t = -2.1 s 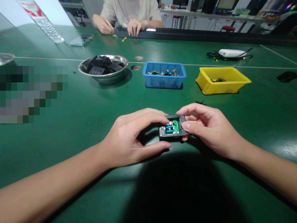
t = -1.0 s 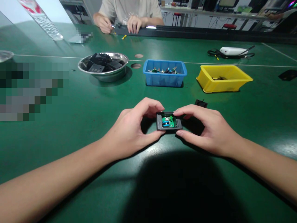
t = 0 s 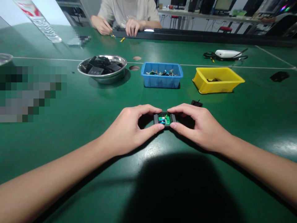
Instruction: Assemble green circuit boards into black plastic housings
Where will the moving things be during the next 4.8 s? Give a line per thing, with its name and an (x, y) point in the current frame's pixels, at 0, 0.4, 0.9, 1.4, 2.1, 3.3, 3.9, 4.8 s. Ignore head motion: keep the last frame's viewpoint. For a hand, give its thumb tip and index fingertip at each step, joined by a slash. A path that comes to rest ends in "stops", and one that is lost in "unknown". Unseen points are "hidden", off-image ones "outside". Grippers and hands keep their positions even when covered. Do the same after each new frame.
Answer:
black plastic housing with green circuit board: (165, 120) (165, 119) (163, 121) (162, 117) (157, 111) (163, 121) stops
black plastic cover: (197, 104) (197, 104) (197, 104) (192, 106) (186, 108) (188, 106) (188, 106) (186, 105)
left hand: (165, 125)/(163, 115) (164, 125)/(162, 111) (163, 124)/(164, 115) (161, 119)/(160, 112) (156, 114)/(155, 106) (161, 127)/(161, 114) stops
right hand: (171, 125)/(166, 115) (172, 125)/(167, 110) (172, 125)/(166, 114) (174, 118)/(168, 107) (187, 108)/(183, 102) (186, 107)/(189, 101) (183, 117)/(185, 98) (187, 112)/(182, 99)

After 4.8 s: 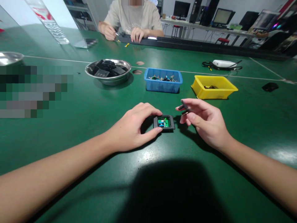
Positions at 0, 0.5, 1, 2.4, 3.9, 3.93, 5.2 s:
black plastic housing with green circuit board: (164, 123) (160, 128) (160, 128) (162, 125) (166, 128) stops
black plastic cover: (184, 108) (173, 131) (169, 125) (166, 122) (167, 124) stops
left hand: (161, 128)/(162, 117) (170, 147)/(168, 123) (168, 135)/(163, 119) (163, 126)/(160, 119) (162, 130)/(165, 127) (162, 130)/(166, 127) (162, 133)/(166, 130)
right hand: (185, 115)/(181, 103) (170, 145)/(165, 125) (173, 138)/(168, 122) (173, 129)/(168, 122) (176, 130)/(166, 127) (176, 130)/(166, 127) (174, 133)/(163, 131)

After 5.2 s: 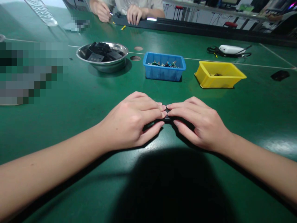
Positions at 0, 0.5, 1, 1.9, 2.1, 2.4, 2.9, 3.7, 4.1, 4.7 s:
black plastic housing with green circuit board: (167, 119) (163, 115) (169, 118) (176, 118) (176, 120) (175, 119) (172, 115) (174, 126) (175, 126) (175, 117)
black plastic cover: (167, 113) (164, 111) (169, 117) (174, 113) (174, 114) (174, 114) (173, 106) (174, 118) (174, 119) (175, 111)
left hand: (162, 122)/(166, 119) (168, 123)/(163, 104) (166, 122)/(166, 113) (171, 124)/(168, 114) (171, 127)/(169, 115) (170, 126)/(169, 114) (170, 125)/(169, 107) (167, 128)/(174, 115) (167, 130)/(177, 117) (168, 128)/(170, 116)
right hand: (176, 122)/(164, 120) (174, 122)/(165, 118) (168, 119)/(168, 106) (168, 130)/(168, 110) (169, 132)/(167, 113) (168, 131)/(167, 111) (170, 125)/(170, 105) (173, 131)/(169, 114) (175, 131)/(169, 118) (174, 127)/(171, 111)

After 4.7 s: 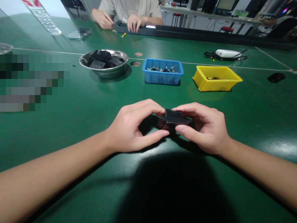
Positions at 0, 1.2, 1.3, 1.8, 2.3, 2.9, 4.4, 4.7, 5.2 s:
black plastic housing with green circuit board: (174, 121) (168, 118) (168, 117) (172, 116) (171, 119) (172, 127) (171, 127) (172, 124) (172, 124)
black plastic cover: (174, 115) (166, 113) (167, 112) (172, 112) (169, 114) (171, 121) (170, 120) (171, 116) (171, 117)
left hand: (167, 131)/(169, 120) (165, 125)/(162, 120) (165, 122)/(162, 117) (168, 127)/(161, 121) (166, 127)/(162, 120) (169, 134)/(173, 119) (169, 135)/(171, 120) (167, 132)/(171, 117) (169, 133)/(170, 119)
right hand: (173, 131)/(170, 115) (168, 130)/(171, 113) (168, 129)/(170, 112) (170, 127)/(168, 109) (170, 129)/(169, 112) (172, 137)/(167, 116) (173, 135)/(171, 122) (175, 134)/(172, 117) (174, 135)/(170, 119)

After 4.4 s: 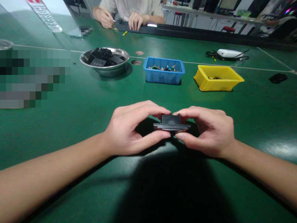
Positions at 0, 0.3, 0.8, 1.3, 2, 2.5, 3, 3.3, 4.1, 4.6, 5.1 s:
black plastic housing with green circuit board: (172, 126) (173, 123) (173, 123) (172, 121) (171, 116) (170, 123) (178, 109) (173, 115) (170, 111) (172, 112) (109, 86)
black plastic cover: (171, 119) (172, 116) (172, 116) (172, 114) (171, 113) (171, 118) (176, 110) (173, 116) (170, 114) (172, 113) (109, 87)
left hand: (170, 134)/(172, 119) (168, 131)/(172, 117) (170, 132)/(171, 119) (169, 130)/(171, 117) (177, 119)/(168, 123) (177, 122)/(168, 121) (171, 124)/(169, 94) (171, 127)/(173, 107) (172, 122)/(170, 107) (174, 138)/(171, 132) (179, 168)/(172, 162)
right hand: (174, 135)/(172, 121) (176, 134)/(173, 116) (174, 135)/(171, 118) (173, 129)/(171, 116) (172, 122)/(171, 112) (169, 122)/(168, 118) (181, 103)/(172, 111) (175, 102)/(170, 120) (172, 123)/(172, 110) (170, 118)/(178, 114) (112, 90)/(111, 86)

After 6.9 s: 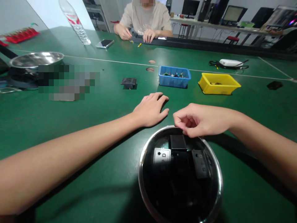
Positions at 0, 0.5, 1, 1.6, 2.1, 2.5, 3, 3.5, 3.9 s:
steel bowl of black plastic parts: (181, 178) (179, 174) (179, 174) (179, 171) (104, 84) (124, 66) (126, 66) stops
black plastic cover: hidden hidden (194, 116) (194, 121) (195, 125) stops
right hand: (185, 134)/(189, 133) (178, 188)/(178, 177) (200, 123)/(195, 117) (176, 135)/(168, 141) (133, 83)/(126, 76) (134, 70)/(136, 61) (170, 64)/(168, 61) (183, 75)/(182, 70) (185, 61)/(178, 56)

